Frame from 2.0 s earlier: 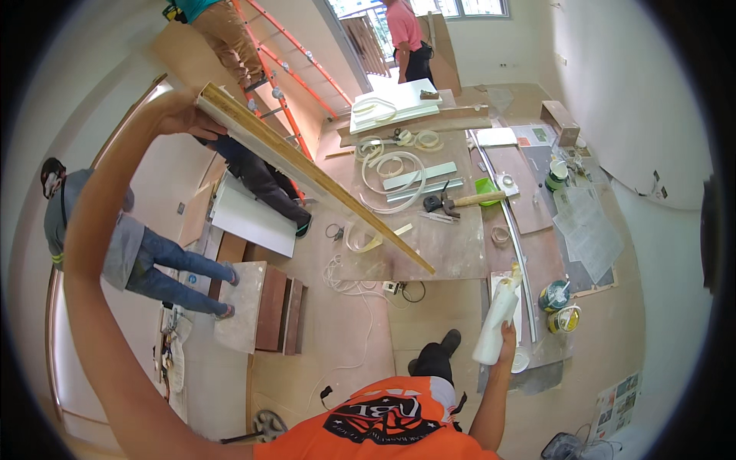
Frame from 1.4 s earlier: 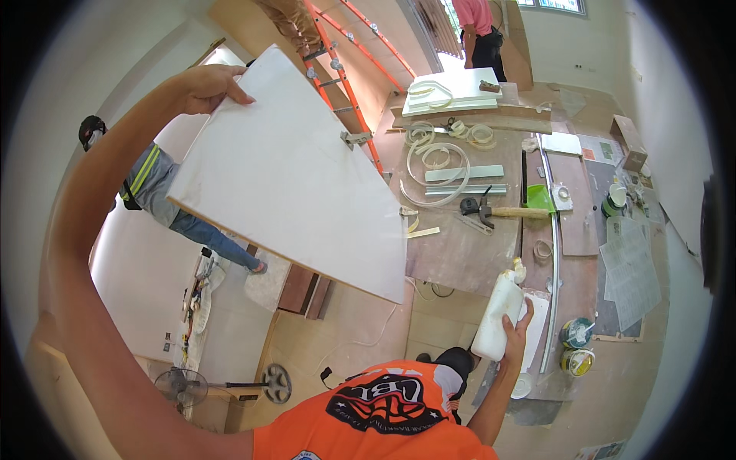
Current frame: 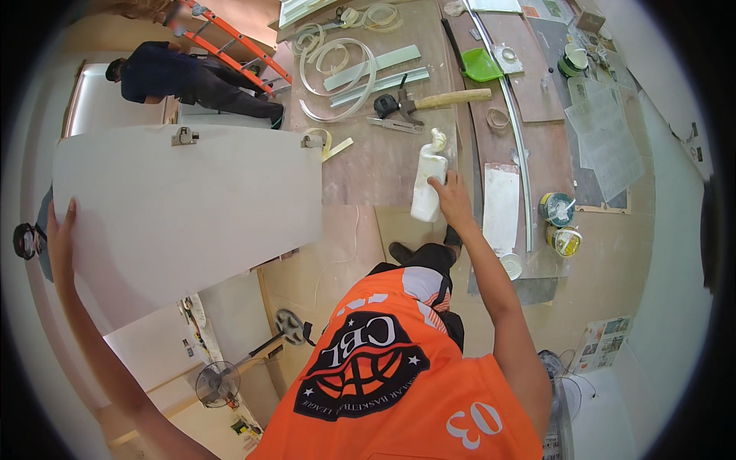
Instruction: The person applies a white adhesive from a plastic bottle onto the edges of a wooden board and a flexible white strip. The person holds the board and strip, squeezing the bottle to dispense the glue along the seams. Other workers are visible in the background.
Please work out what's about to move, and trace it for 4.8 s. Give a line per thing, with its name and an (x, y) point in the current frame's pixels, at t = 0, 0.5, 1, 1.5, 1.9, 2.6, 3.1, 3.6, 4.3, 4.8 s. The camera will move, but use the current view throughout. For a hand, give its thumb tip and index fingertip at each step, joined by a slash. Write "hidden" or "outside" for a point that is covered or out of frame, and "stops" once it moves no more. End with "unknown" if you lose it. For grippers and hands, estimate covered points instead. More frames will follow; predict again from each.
white plywood cabinet door with hinges: (190, 213) (179, 209) (142, 203) (202, 137) (224, 118) (155, 164) (131, 174) (122, 149) (133, 140) (143, 153)
white plastic glue bottle: (429, 181) (415, 173) (482, 134) (541, 143) (567, 146) hidden hidden hidden hidden hidden
left hand: (69, 199)/(57, 198) (65, 170)/(55, 196) unknown
right hand: (442, 193)/(432, 179) (428, 181)/(409, 165) (470, 148)/(474, 137) (537, 152)/(550, 126) (561, 162)/(574, 125) unknown

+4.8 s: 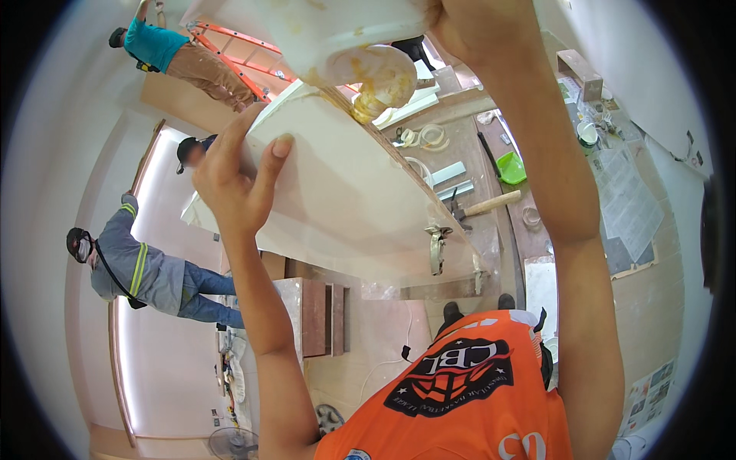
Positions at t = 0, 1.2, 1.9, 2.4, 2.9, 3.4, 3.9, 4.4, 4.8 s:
white plywood cabinet door with hinges: (345, 198) (355, 175) (350, 187) (355, 187) (354, 187) (356, 189) (361, 191) (365, 194) (356, 193)
white plastic glue bottle: (339, 32) (348, 9) (370, 48) (407, 57) (426, 74) (426, 76) (435, 80) (444, 79) (464, 111)
left hand: (290, 134)/(260, 105) (288, 110)/(263, 88) (286, 123)/(260, 100) (286, 115)/(258, 89) (286, 112)/(259, 89) (279, 120)/(253, 96) (274, 117)/(247, 94) (273, 113)/(251, 86) (265, 111)/(239, 91)

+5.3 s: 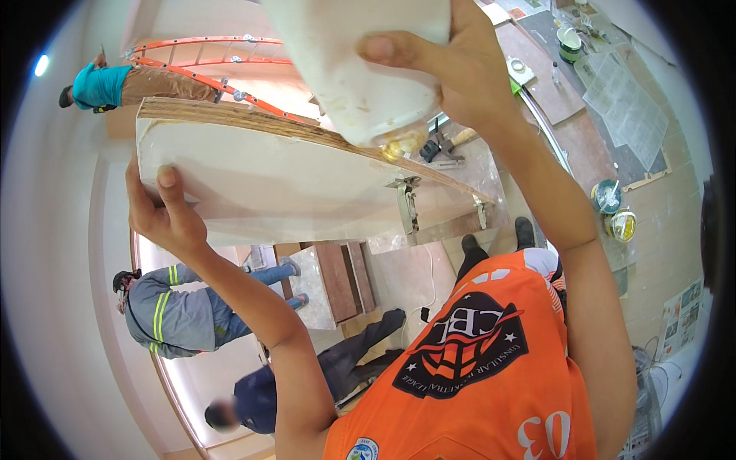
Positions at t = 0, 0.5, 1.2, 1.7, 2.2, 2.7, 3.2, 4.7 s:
white plastic glue bottle: (362, 63) (356, 63) (381, 70) (329, 47) (415, 79) (386, 62) (388, 77) (443, 90)
left hand: (164, 161)/(147, 143) (161, 162)/(144, 145) (156, 167)/(143, 152) (154, 165)/(142, 150) (150, 165)/(141, 153) (151, 167)/(140, 155) (152, 168)/(143, 157) (146, 171)/(131, 154)
right hand: (358, 26)/outside (340, 33)/outside (385, 47)/outside outside (415, 77)/(419, 16) (397, 64)/outside (396, 75)/outside (442, 92)/(450, 40)

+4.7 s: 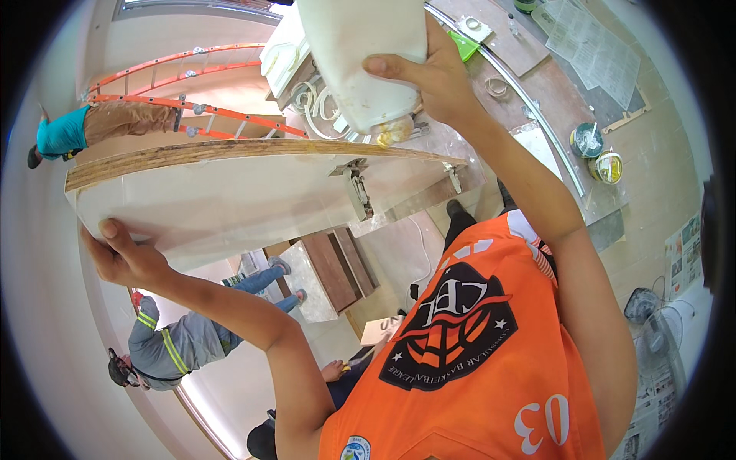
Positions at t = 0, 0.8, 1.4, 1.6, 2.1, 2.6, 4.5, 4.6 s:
white plywood cabinet door with hinges: (255, 198) (257, 192) (268, 217) (265, 205) (253, 213) (253, 221) (257, 203) (258, 203)
white plastic glue bottle: (368, 60) (400, 68) (414, 89) (412, 76) (407, 77) (410, 78) (384, 71) (383, 71)
left hand: (100, 219)/(88, 205) (106, 211)/(93, 203) (131, 239)/(110, 215) (117, 236)/(101, 222) (124, 232)/(103, 209) (131, 228)/(116, 213) (96, 236)/(82, 223) (96, 236)/(83, 222)
right hand: (364, 63)/(368, 6) (403, 88)/(407, 47) (409, 110)/(413, 56) (411, 104)/(413, 54) (406, 104)/(406, 54) (409, 102)/(408, 54) (395, 76)/(392, 30) (393, 73)/(389, 25)

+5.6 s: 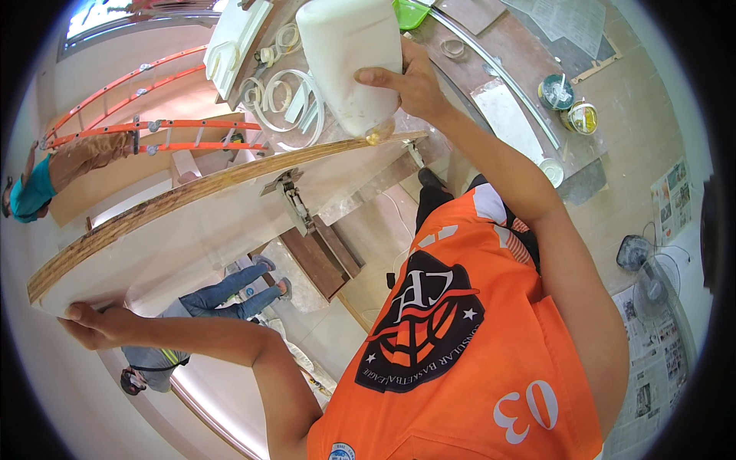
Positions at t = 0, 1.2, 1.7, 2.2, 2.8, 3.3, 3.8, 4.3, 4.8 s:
white plywood cabinet door with hinges: (207, 230) (205, 232) (206, 232) (204, 230) (209, 229) (207, 227) (208, 231) (201, 230) (206, 214)
white plastic glue bottle: (354, 63) (373, 66) (387, 69) (378, 66) (421, 68) (424, 86) (425, 90) (441, 78) (446, 73)
left hand: (70, 311)/(60, 295) (69, 313)/(62, 294) (69, 316)/(59, 297) (68, 311)/(59, 294) (68, 317)/(61, 296) (66, 315)/(61, 293) (66, 322)/(70, 301) (48, 329)/(60, 302) (33, 315)/(48, 285)
right hand: (360, 75)/(354, 45) (375, 70)/(371, 49) (386, 73)/(384, 53) (379, 70)/(375, 48) (421, 66)/(419, 54) (427, 87)/(423, 76) (429, 90)/(422, 81) (445, 78)/(438, 68) (451, 70)/(445, 61)

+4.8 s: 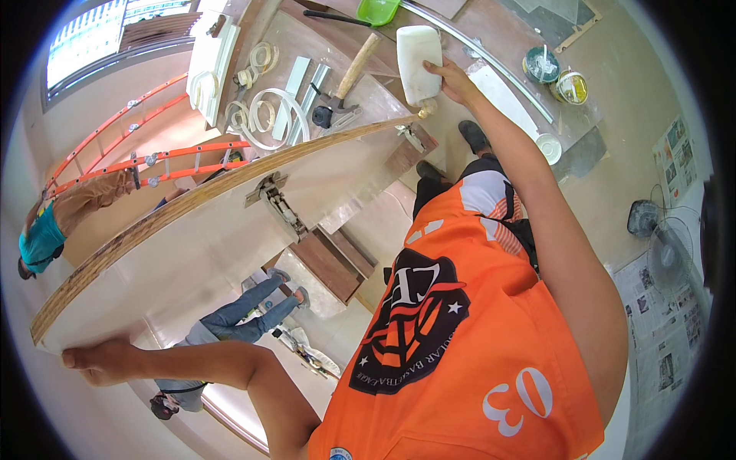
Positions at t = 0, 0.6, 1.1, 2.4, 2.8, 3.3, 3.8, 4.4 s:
white plastic glue bottle: (420, 67) (417, 73) (418, 67) (408, 66) (405, 66) (407, 65) (415, 65) (400, 61)
left hand: (64, 359)/(73, 330) (64, 363)/(76, 338) (63, 362)/(73, 338) (64, 366)/(75, 340) (66, 371)/(75, 343) stops
right hand: (423, 63)/(417, 54) (422, 72)/(414, 61) (423, 67)/(414, 56) (415, 64)/(404, 54) (412, 66)/(400, 52) (412, 63)/(404, 51) (420, 63)/(412, 52) (408, 64)/(393, 47)

